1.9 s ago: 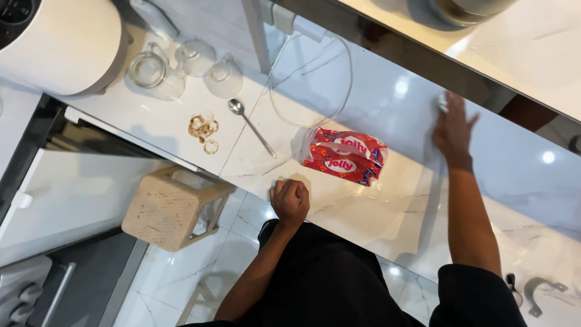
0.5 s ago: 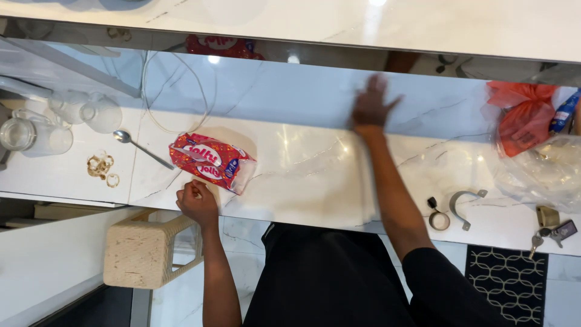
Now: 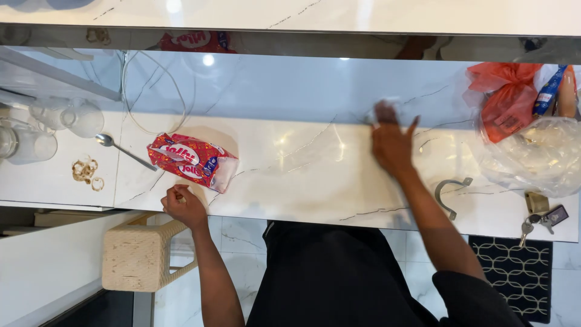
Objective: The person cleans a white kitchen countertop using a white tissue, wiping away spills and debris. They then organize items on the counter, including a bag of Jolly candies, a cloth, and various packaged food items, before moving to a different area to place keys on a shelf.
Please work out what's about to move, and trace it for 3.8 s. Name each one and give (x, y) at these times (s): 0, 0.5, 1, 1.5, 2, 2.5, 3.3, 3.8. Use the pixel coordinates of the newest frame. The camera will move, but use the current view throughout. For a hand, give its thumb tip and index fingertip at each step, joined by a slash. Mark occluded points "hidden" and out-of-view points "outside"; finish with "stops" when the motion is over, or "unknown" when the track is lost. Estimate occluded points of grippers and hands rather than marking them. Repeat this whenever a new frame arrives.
white tissue: (375, 115) (373, 71) (358, 156) (253, 185) (220, 233) (183, 247) (176, 260) (121, 287)
left hand: (178, 187)/(185, 186) (177, 188)/(184, 187) (179, 189)/(185, 189) (181, 199)/(181, 196) (193, 237)/(208, 225) (186, 252)/(198, 239) (176, 253)/(179, 246) (115, 287)/(118, 280)
right hand: (376, 128)/(378, 107) (359, 69)/(377, 60) (358, 170)/(360, 146) (268, 202)/(251, 178) (233, 233)/(228, 227) (197, 260)/(181, 248) (181, 263)/(170, 261) (125, 284)/(124, 285)

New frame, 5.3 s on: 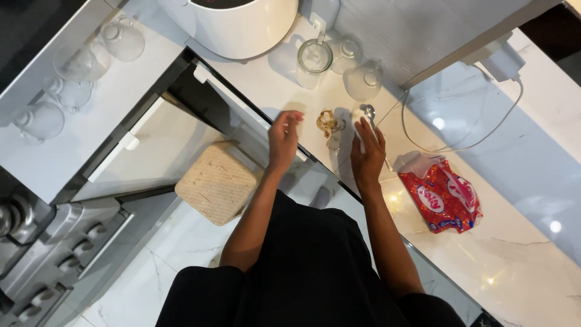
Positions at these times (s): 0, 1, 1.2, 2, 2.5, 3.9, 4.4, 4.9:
white tissue: (360, 118) (322, 123) (349, 130) (335, 108) (346, 110) (399, 133) (361, 150) (317, 121)
long metal spoon: (371, 116) (371, 116) (371, 116) (371, 116) (371, 116) (387, 124) (392, 122) (392, 122)
left hand: (294, 115)/(302, 116) (267, 77)/(271, 82) (268, 78)/(272, 83) (269, 82)/(273, 86) (272, 82)/(275, 88) stops
right hand: (355, 136)/(356, 123) (319, 144)/(318, 127) (346, 148)/(348, 132) (332, 129)/(333, 111) (345, 130)/(343, 113) (387, 152)/(394, 134) (355, 172)/(354, 153) (321, 151)/(317, 126)

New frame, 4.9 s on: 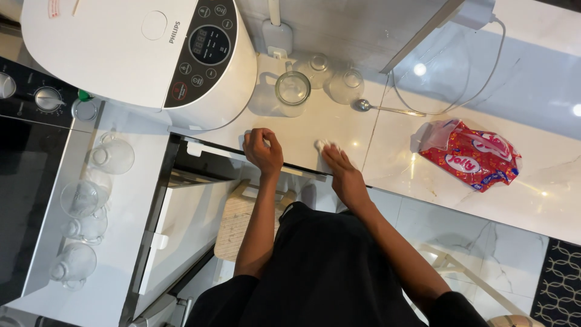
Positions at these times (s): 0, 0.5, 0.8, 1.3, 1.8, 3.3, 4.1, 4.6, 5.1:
white tissue: (322, 146) (322, 112) (351, 157) (369, 161) (342, 146) (450, 172) (418, 180) outside outside
left hand: (268, 132)/(270, 138) (268, 131)/(271, 136) (268, 133)/(273, 136) (268, 132)/(273, 138) (270, 131)/(274, 133) (268, 134)/(274, 135) (284, 140)/(289, 141) (461, 190)/(462, 194) (506, 194)/(507, 198)
right hand: (339, 171)/(325, 151) (330, 140)/(320, 116) (369, 182)/(353, 162) (379, 188)/(369, 169) (356, 173)/(346, 150) (440, 197)/(444, 174) (426, 206)/(422, 186) outside outside

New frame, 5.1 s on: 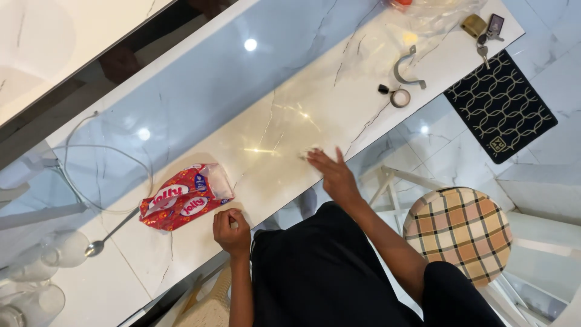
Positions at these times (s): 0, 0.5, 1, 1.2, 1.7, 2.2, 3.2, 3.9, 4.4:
white tissue: (312, 154) (262, 127) (267, 155) (267, 155) (267, 155) (267, 155) (267, 155) (267, 155) (276, 144)
curved gray metal bracket: (399, 68) (399, 68) (399, 68) (399, 68) (386, 45) (356, 26) (356, 26) (333, 25) (296, 53)
small tape roll with black tab: (399, 97) (399, 97) (399, 97) (399, 97) (399, 97) (399, 97) (458, 41) stops
left hand: (232, 211)/(237, 213) (231, 208)/(235, 216) (233, 205)/(237, 209) (253, 186)/(259, 186) (259, 180)/(264, 179) (258, 183)/(264, 181) (259, 180)/(265, 179) (258, 180)/(264, 179) (289, 153)/(278, 145)
right hand: (329, 167)/(311, 154) (277, 146)/(258, 130) (322, 119)/(316, 109) (415, 78)/(415, 66) (401, 62)/(399, 58) (387, 48)/(387, 25) (456, 42)/(465, 22) (346, 41)/(346, 36) (335, 100)/(327, 88)

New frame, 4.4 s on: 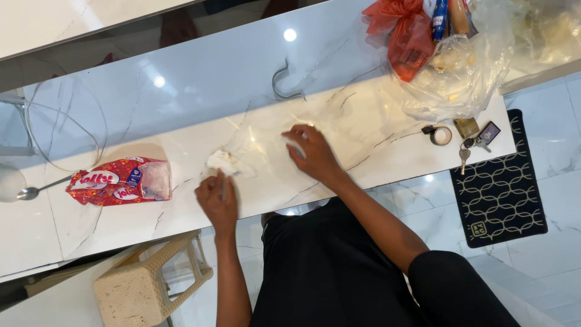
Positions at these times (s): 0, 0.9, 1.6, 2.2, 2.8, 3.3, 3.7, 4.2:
white tissue: (225, 163) (371, 94) (370, 95) (341, 148) (216, 177) (205, 181) (124, 220) (27, 238)
red Jolly packet: (119, 182) (119, 182) (119, 182) (119, 182) (119, 182) (119, 182) (73, 183) (48, 184)
left hand: (229, 180)/(219, 169) (262, 179)/(266, 172) (261, 178)/(264, 173) (254, 179)/(255, 174) (232, 272)/(234, 265) outside/(237, 326) (236, 309)/(240, 304) (206, 297)/(207, 292)
right hand: (289, 149)/(284, 136) (370, 105)/(370, 91) (371, 109)/(366, 97) (357, 159)/(342, 149) (226, 193)/(209, 186) (208, 198)/(196, 192) (125, 233)/(112, 234) (25, 244)/(16, 248)

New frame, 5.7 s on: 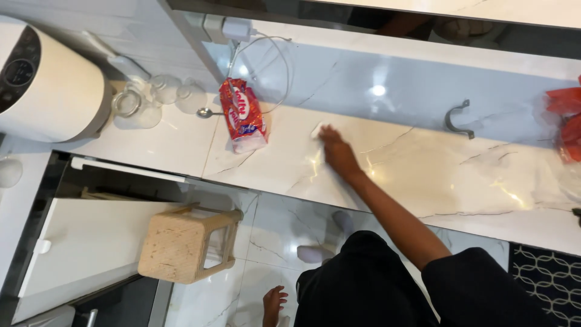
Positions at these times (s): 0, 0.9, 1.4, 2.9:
white tissue: (320, 131) (292, 40) (296, 54) (287, 47)
left hand: (280, 284)/(285, 285) (332, 303)/(336, 301) (335, 308)/(338, 306) (335, 311)/(339, 308)
right hand: (330, 148)/(321, 135) (307, 48)/(295, 39) (308, 64)/(296, 51) (307, 65)/(289, 46)

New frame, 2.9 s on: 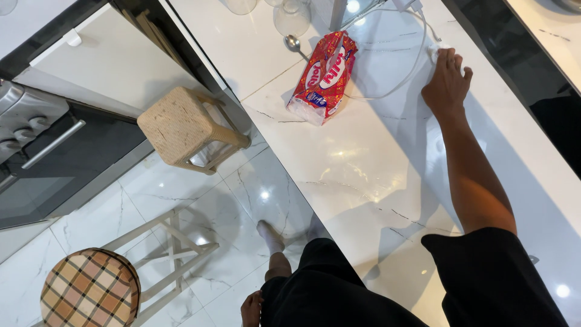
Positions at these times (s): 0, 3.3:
right hand: (435, 88)/(440, 54) (422, 83)/(439, 55)

